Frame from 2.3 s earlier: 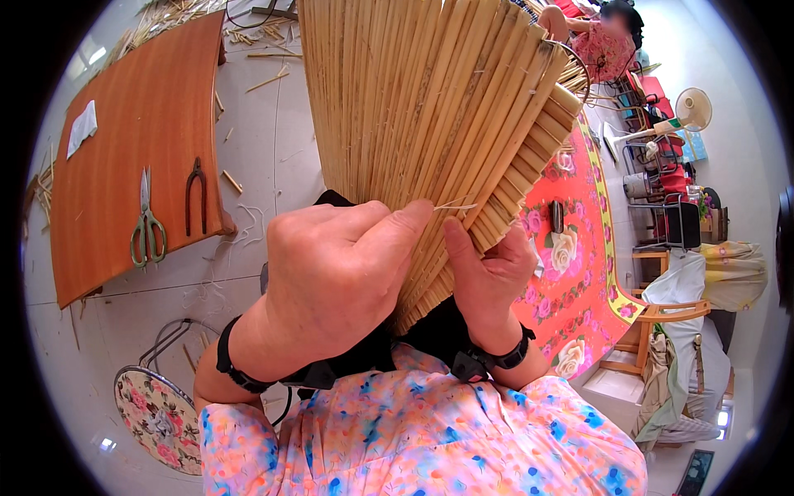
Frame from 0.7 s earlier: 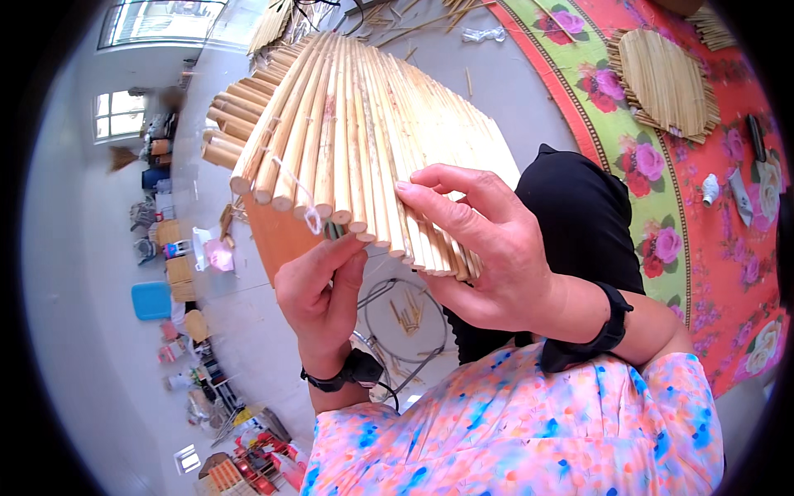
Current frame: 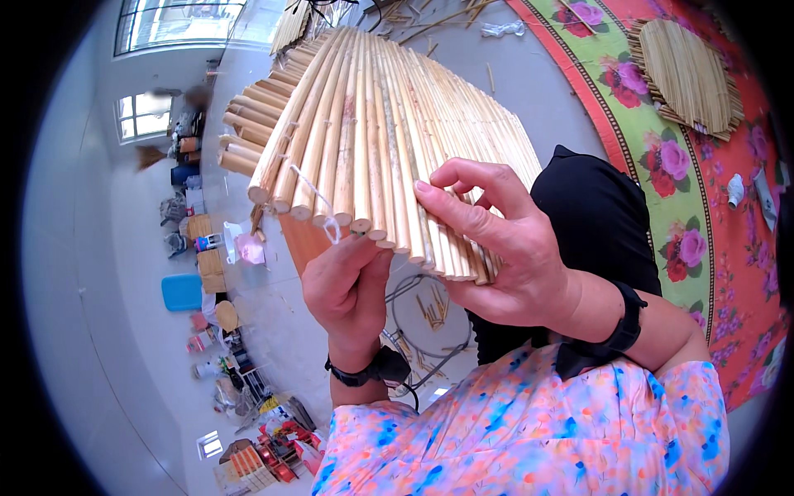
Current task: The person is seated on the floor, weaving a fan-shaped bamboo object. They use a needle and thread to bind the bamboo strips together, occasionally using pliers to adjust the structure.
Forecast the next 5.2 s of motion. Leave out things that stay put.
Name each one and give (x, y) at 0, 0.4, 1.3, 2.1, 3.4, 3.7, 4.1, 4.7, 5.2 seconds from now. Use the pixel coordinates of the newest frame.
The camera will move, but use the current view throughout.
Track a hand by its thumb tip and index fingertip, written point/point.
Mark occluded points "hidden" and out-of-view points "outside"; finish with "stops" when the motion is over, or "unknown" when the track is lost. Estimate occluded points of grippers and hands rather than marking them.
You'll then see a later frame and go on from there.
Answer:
bamboo strip panel: (391, 139) (390, 146) (395, 135) (380, 114) (475, 177) (513, 184) (492, 186) (485, 186) (491, 180)
rusty brown pliers: (381, 194) (381, 194) (381, 194) (381, 194) (381, 194) (381, 194) (398, 177) (519, 252) (532, 246)
left hand: (386, 248)/(381, 242) (389, 247)/(386, 240) (393, 241)/(370, 224) (313, 115)/(306, 77) (615, 356)/(611, 295) (437, 182)/(430, 168) (415, 179)/(407, 182) (549, 294)/(538, 286) (564, 273)/(546, 274)
right hand: (458, 263)/(422, 187) (454, 269)/(412, 201) (464, 266)/(424, 198) (476, 166)/(427, 106) (599, 221)/(596, 184) (640, 191)/(639, 190) (564, 164)/(642, 205) (563, 146)/(636, 175) (563, 144)/(632, 178)

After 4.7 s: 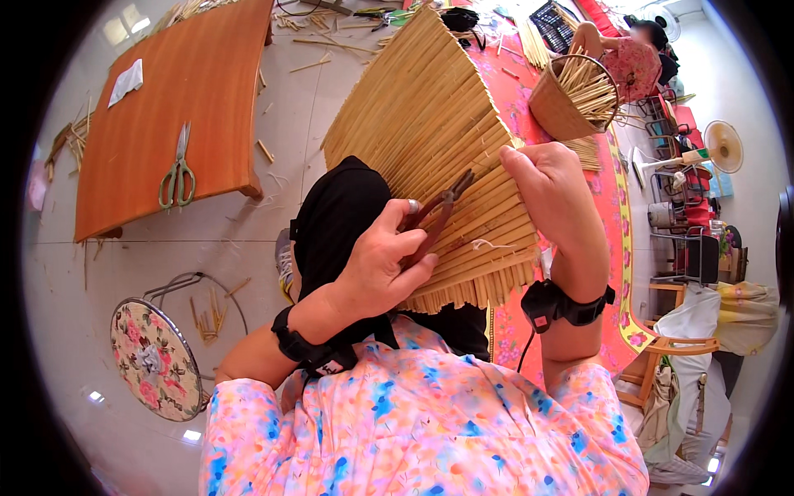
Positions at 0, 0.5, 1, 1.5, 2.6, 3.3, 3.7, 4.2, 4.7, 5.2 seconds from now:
bamboo strip panel: (428, 155) (436, 153) (439, 163) (419, 167) (460, 179) (460, 179) (442, 140) (434, 141) stops
rusty brown pliers: (437, 211) (457, 204) (365, 187) hidden (223, 157) stops
needle with white thread: hidden (495, 163) (369, 134) hidden (496, 100) (446, 135) (420, 154) (443, 218) (472, 191) (418, 209)
left hand: (431, 262)/(418, 257) (444, 247)/(430, 245) (358, 245)/(339, 258) (334, 193)/(318, 198) (492, 112)/(511, 104) (480, 185)/(489, 181) (433, 139)/(446, 157) (460, 222)/(455, 205) (479, 270)/(478, 250) (392, 184)/(422, 190)
right hand: (506, 150)/(529, 182) (506, 149)/(522, 185) (518, 148)/(531, 171) (528, 113)/(506, 124) (511, 118)/(494, 106) (497, 236)/(472, 215) (501, 158)/(499, 144) (496, 164)/(499, 160) (497, 131)/(515, 148) (504, 133)/(513, 149)

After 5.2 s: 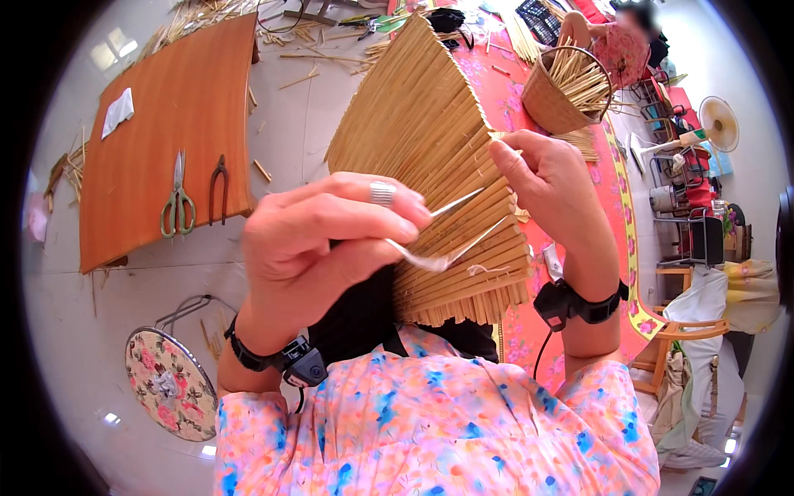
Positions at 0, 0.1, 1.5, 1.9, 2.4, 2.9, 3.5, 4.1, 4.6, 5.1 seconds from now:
bamboo strip panel: (424, 161) (427, 171) (426, 172) (428, 173) (427, 180) (432, 174) (432, 167) stops
needle with white thread: (403, 250) (366, 258) (301, 287) (223, 266) (184, 291) (201, 143) (434, 194) (447, 197) (457, 198) (457, 198)
left hand: (376, 227)/(404, 232) (347, 228)/(369, 234) (289, 299)/(293, 290) (229, 265)/(225, 262) (199, 314)/(205, 288) (217, 180)/(240, 177) (405, 197)/(418, 185) unknown
right hand: (491, 147)/(503, 161) (506, 148)/(511, 156) (506, 139)/(506, 164) (479, 141)/(491, 161) (494, 156)/(508, 173) (487, 202)/(508, 211) (508, 192)/(507, 209) (509, 180)/(508, 208) stops

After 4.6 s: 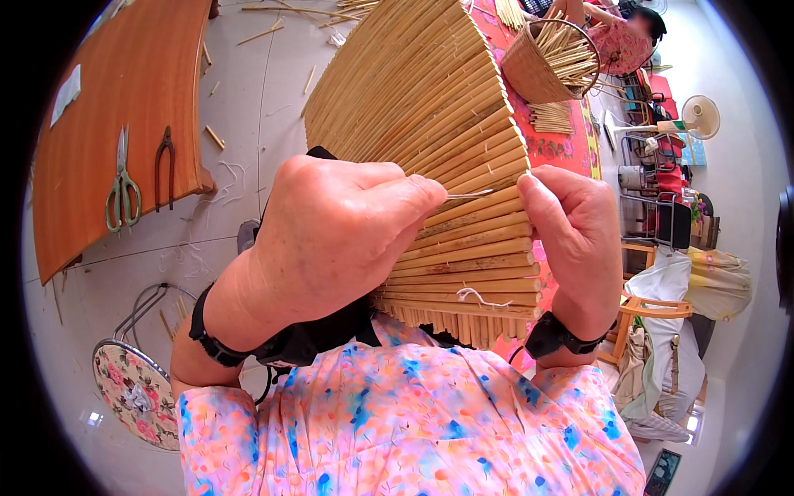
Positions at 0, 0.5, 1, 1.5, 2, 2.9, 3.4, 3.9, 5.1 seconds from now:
bamboo strip panel: (428, 149) (428, 147) (430, 143) (433, 144) (442, 153) (445, 152) (439, 152) (446, 149) (448, 145)
needle with white thread: (459, 196) (460, 195) (468, 195) (416, 195) (378, 203) hidden hidden hidden hidden
left hand: (414, 202)/(431, 190) (414, 202)/(433, 191) (412, 201)/(441, 190) (370, 194)/(403, 182) (357, 203)/(390, 188) (376, 236)/(402, 220) (386, 235)/(410, 217) (367, 227)/(387, 213) (390, 218)/(413, 207)
right hand: (521, 178)/(517, 213) (521, 176)/(516, 211) (517, 178)/(532, 216) (454, 246)/(463, 184) (454, 243)/(462, 161) (456, 274)/(465, 175) (455, 276)/(453, 178) (462, 273)/(466, 175) (467, 276)/(465, 176)

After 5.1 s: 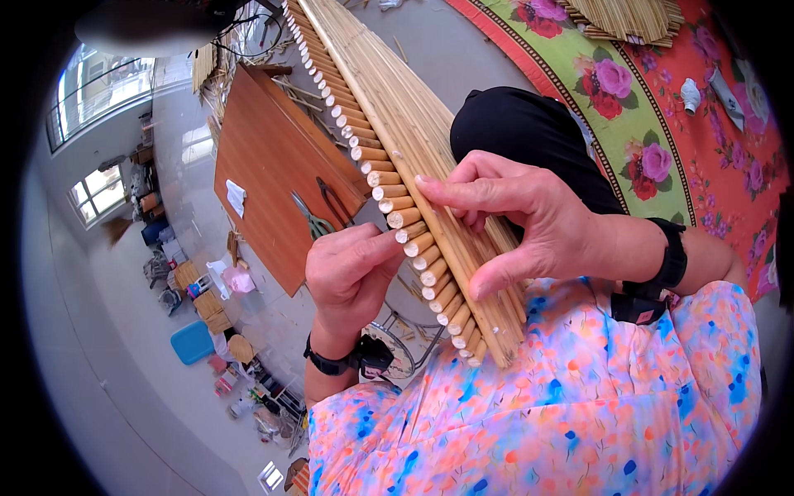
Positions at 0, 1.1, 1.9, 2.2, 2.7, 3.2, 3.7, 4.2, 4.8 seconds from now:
bamboo strip panel: (399, 155) (425, 176) (426, 167) (428, 176) (429, 179) (429, 181) (437, 170) (450, 141) (448, 151)
needle with white thread: hidden (456, 239) (454, 255) (475, 227) (471, 243) (468, 240) (485, 231) (481, 230) (462, 233)
left hand: (403, 245)/(404, 237) (436, 250)/(423, 256) (427, 263)/(423, 257) (450, 247)/(453, 233) (442, 260)/(451, 243) (438, 265)/(450, 240) (454, 258)/(463, 240) (442, 246)/(453, 234) (429, 255)/(448, 234)
right hand: (471, 299)/(417, 193) (484, 212)/(448, 212) (500, 81)/(515, 81) (534, 218)/(579, 214) (540, 217)/(603, 235) (541, 216)/(605, 239) (552, 213)/(601, 233) (545, 246)/(500, 167) (520, 262)/(482, 179)

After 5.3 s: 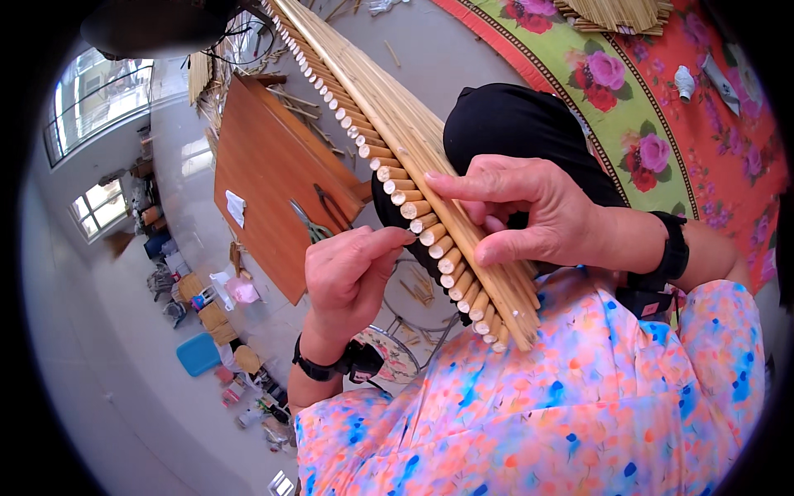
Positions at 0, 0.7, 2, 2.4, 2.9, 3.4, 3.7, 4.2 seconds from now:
bamboo strip panel: (399, 149) (395, 147) (395, 155) (396, 150) (414, 152) (394, 102) (360, 20) (385, 27)
needle with white thread: hidden hidden (473, 226) (490, 217) hidden hidden hidden hidden
left hand: (391, 248)/(406, 234) (398, 246)/(406, 235) (404, 250)/(406, 246) (415, 240)/(396, 233) (347, 150)/(373, 88) (301, 101)/(291, 86) (317, 71)/(286, 76) (465, 110)/(442, 112)
right hand: (473, 260)/(428, 188) (468, 266)/(424, 194) (474, 271)/(424, 194) (474, 270)/(425, 192) (488, 239)/(455, 193) (578, 205)/(590, 139) (425, 28)/outside (375, 6)/outside

